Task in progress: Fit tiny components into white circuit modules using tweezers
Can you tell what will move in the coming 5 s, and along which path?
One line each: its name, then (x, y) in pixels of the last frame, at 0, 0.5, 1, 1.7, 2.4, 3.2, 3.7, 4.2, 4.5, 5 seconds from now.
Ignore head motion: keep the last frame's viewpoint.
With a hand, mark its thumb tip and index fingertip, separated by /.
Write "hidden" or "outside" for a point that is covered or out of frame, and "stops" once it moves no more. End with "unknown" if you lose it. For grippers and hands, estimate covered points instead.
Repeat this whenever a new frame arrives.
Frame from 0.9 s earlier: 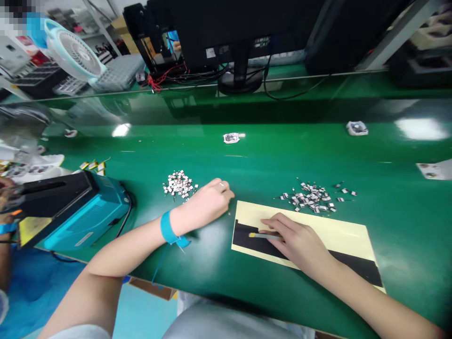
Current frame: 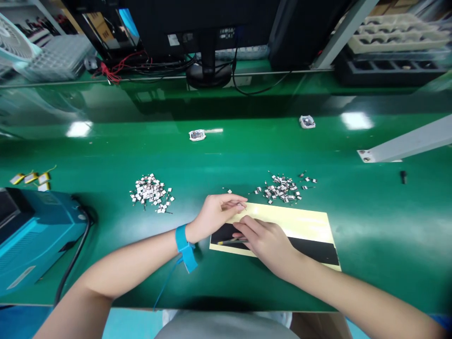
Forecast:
metal tweezers with yellow end: (234, 241) (234, 239) (244, 231) (269, 204) (266, 203) (233, 241) (234, 235) (251, 221) (266, 212) (270, 199)
tiny white circuit module: hidden (242, 203) (240, 205) (245, 213) (247, 217) hidden hidden hidden hidden hidden
tiny white circuit module: hidden hidden hidden (232, 196) (232, 196) (231, 194) (232, 196) (232, 195) (240, 197) (248, 210)
left hand: (244, 207)/(248, 202) (241, 201)/(246, 201) (242, 209)/(244, 197) (245, 215)/(249, 205) (247, 221)/(253, 216) (229, 196)/(233, 188) (232, 196)/(232, 195) (233, 196)/(232, 195) (239, 198)/(241, 194) (246, 214)/(243, 212)
right hand: (238, 231)/(236, 227) (240, 232)/(238, 227) (244, 227)/(245, 229) (248, 215)/(249, 217) (247, 217)/(253, 217) (244, 236)/(236, 228) (242, 235)/(238, 231) (246, 222)/(250, 226) (252, 216)/(256, 219) (251, 214)/(256, 221)

